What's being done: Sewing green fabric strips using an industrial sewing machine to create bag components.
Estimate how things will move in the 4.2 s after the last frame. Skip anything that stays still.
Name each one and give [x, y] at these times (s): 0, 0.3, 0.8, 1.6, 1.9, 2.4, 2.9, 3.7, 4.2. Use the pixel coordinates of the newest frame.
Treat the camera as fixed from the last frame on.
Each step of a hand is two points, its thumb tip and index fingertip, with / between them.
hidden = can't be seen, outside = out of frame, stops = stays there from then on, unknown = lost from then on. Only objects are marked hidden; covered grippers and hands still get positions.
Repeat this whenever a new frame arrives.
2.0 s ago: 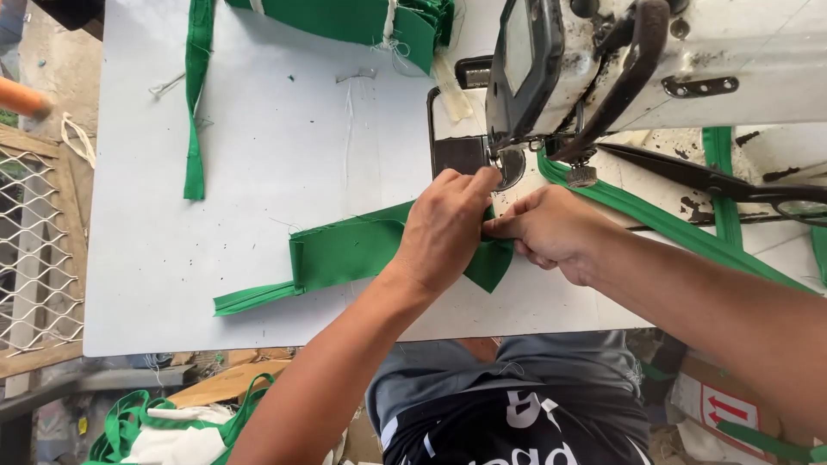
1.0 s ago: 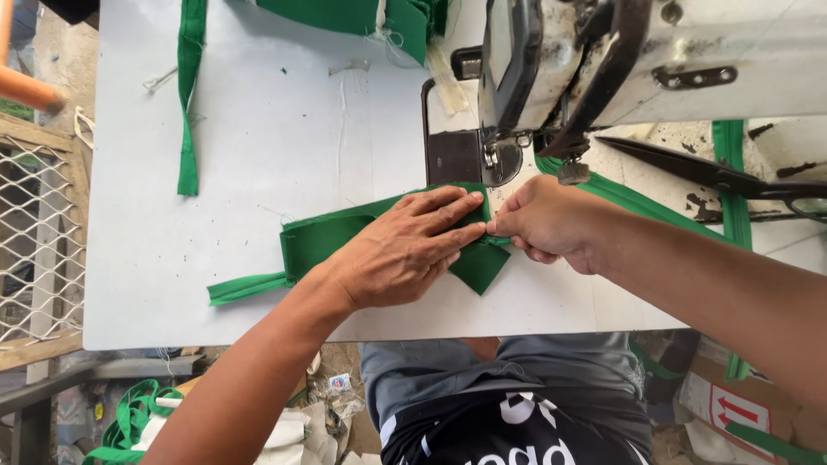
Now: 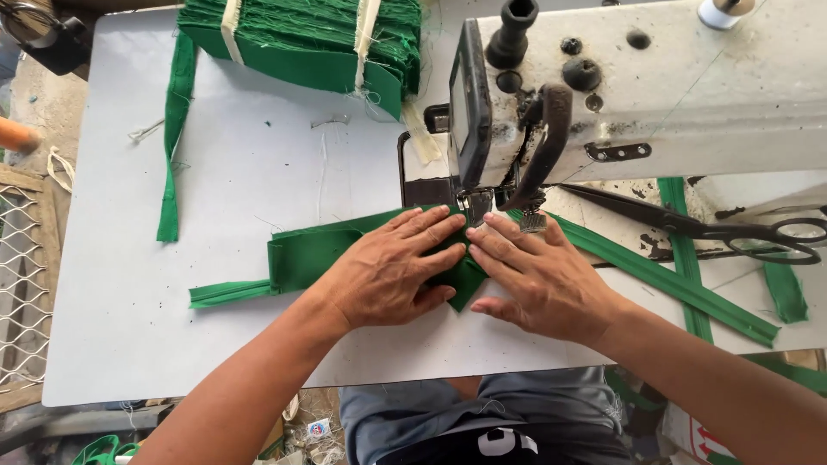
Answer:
green fabric panel with zipper: [355, 249] [350, 244] [345, 244] [346, 236] [343, 232] [341, 226] [352, 230] [348, 236] [334, 229]
left hand: [451, 291]/[468, 246] [450, 283]/[469, 240] [450, 278]/[468, 238] [448, 267]/[460, 235] [446, 261]/[456, 234] [447, 263]/[454, 228] [445, 246]/[442, 243] [462, 285]/[450, 238] [433, 229]/[429, 239]
right hand: [468, 310]/[475, 256] [464, 300]/[471, 247] [461, 296]/[465, 244] [451, 296]/[467, 243] [450, 296]/[469, 242] [469, 278]/[471, 234] [500, 242]/[464, 235] [485, 251]/[467, 232] [451, 251]/[470, 248]

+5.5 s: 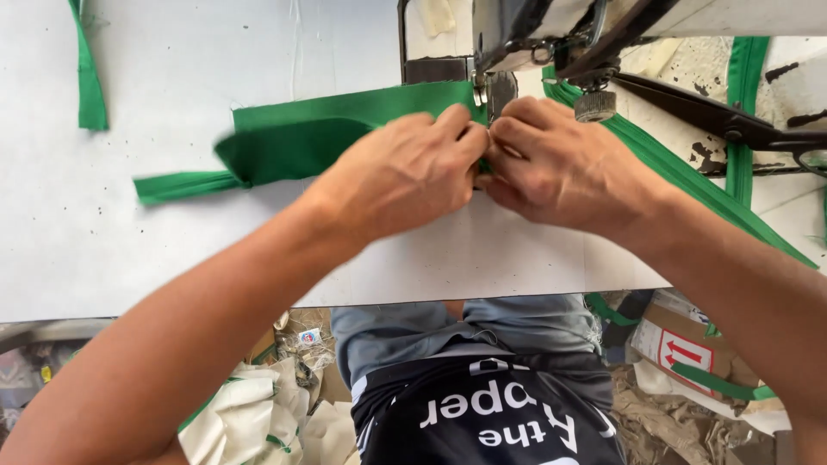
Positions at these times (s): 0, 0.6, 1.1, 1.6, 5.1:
green fabric panel with zipper: [329, 133] [335, 112] [328, 108] [333, 82] [343, 100]
left hand: [465, 169]/[439, 172] [465, 155]/[458, 138] [471, 143]/[468, 113] [455, 141]/[474, 92] [500, 170]/[489, 100]
right hand: [473, 173]/[498, 153] [475, 195]/[485, 130] [472, 180]/[492, 119] [503, 164]/[511, 122] outside

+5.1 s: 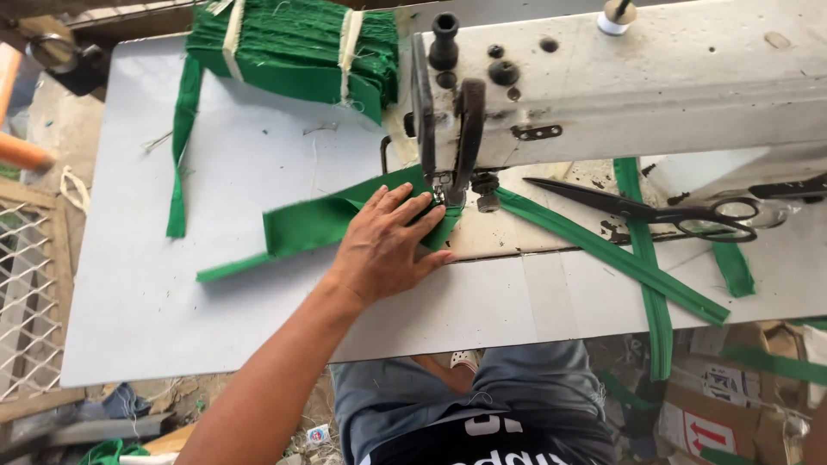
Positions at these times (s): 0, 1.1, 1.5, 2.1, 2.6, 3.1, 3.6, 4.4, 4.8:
green fabric panel with zipper: [342, 217] [445, 300] [461, 296] [515, 202] [506, 194] [507, 196] [475, 242] [457, 290] [451, 286]
left hand: [454, 256]/[442, 210] [421, 289]/[443, 244] [435, 303]/[446, 262] [421, 243]/[426, 224] [443, 223]/[431, 197] [428, 219]/[441, 191] [419, 233]/[440, 222] [407, 276]/[445, 237] [431, 271]/[444, 233]
right hand: [788, 269]/[785, 253] [469, 253]/[441, 257] [465, 258]/[446, 266] [573, 217]/[560, 216] [509, 216]/[575, 249] [505, 226]/[547, 245] [493, 271]/[478, 257] [455, 267]/[445, 245] [451, 264]/[445, 242]

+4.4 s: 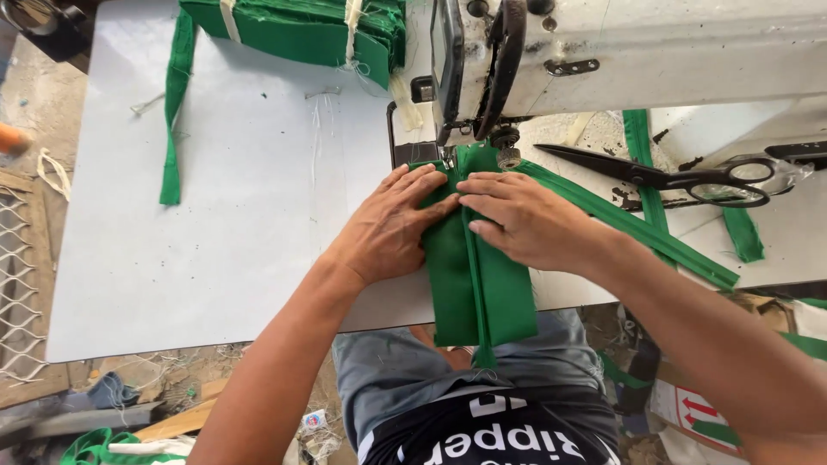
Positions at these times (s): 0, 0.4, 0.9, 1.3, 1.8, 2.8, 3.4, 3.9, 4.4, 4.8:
green fabric panel with zipper: [472, 252] [464, 249] [462, 242] [459, 238] [462, 236] [469, 244] [468, 242] [470, 247] stops
left hand: [418, 240]/[458, 199] [444, 234]/[457, 195] [444, 230]/[455, 188] [442, 226]/[453, 185] [434, 216]/[454, 174] [424, 203]/[462, 181] [431, 204]/[463, 178] [438, 210]/[463, 179] [442, 211]/[464, 179] [433, 205]/[462, 181]
right hand: [472, 226]/[460, 204] [464, 227]/[458, 205] [459, 214]/[458, 201] [457, 213]/[456, 199] [459, 204]/[454, 187] [475, 214]/[473, 195] [474, 214]/[465, 187] stops

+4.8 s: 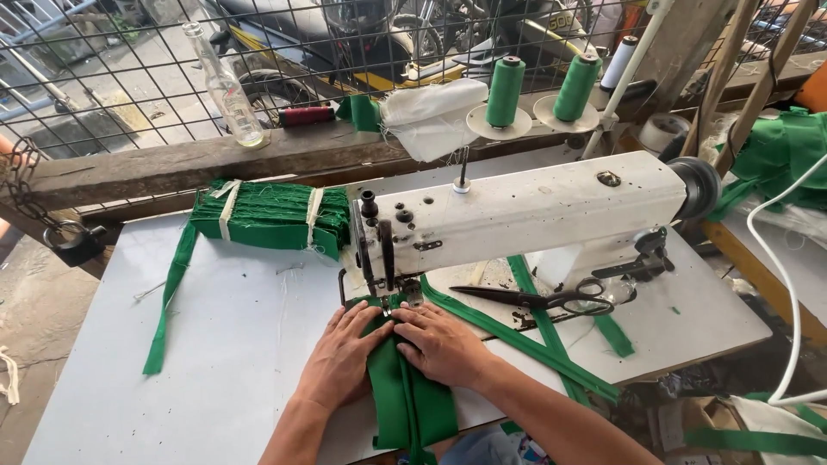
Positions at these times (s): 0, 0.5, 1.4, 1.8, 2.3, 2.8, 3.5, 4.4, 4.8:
green fabric panel with zipper: [404, 377] [402, 358] [395, 348] [391, 350] [393, 365] [397, 365] [389, 343] [379, 327] [380, 320]
left hand: [372, 345]/[392, 323] [387, 365]/[404, 348] [398, 386]/[385, 381] [399, 384]/[381, 392] [389, 410]/[406, 391] [400, 396]/[401, 369] [383, 380]/[389, 361] [379, 369]/[387, 339] [373, 343]/[389, 337]
right hand: [399, 347]/[392, 327] [421, 398]/[413, 381] [432, 356]/[435, 362] [411, 381]/[402, 369] [404, 425]/[401, 414] [417, 421]/[410, 411] [405, 387]/[402, 393] [397, 352]/[389, 344] [403, 344]/[399, 339]

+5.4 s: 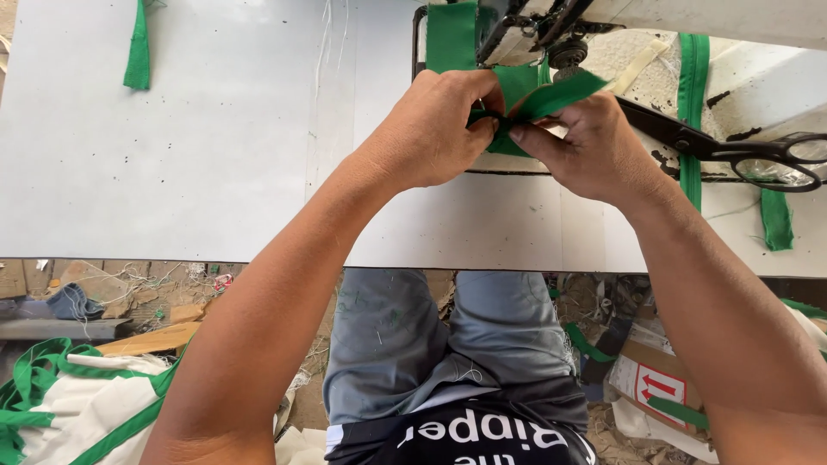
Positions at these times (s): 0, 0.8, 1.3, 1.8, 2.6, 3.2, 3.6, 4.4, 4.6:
green fabric panel with zipper: [498, 88] [490, 90] [484, 119] [492, 113] [483, 89] [468, 66] [456, 48] [463, 44] [461, 36]
left hand: [485, 123]/[493, 124] [507, 135]/[511, 131] [479, 207]/[469, 212] [470, 190]/[483, 171] [464, 152]/[483, 141] [468, 137]/[454, 137] [458, 112]/[471, 107] [448, 94]/[472, 102] [449, 95]/[469, 98]
right hand: [516, 130]/[505, 126] [513, 137]/[516, 119] [488, 203]/[485, 198] [487, 206]/[486, 201] [491, 165]/[483, 158] [489, 139]/[490, 137] [491, 124]/[498, 110] [500, 107]/[503, 91] [502, 104]/[504, 89]

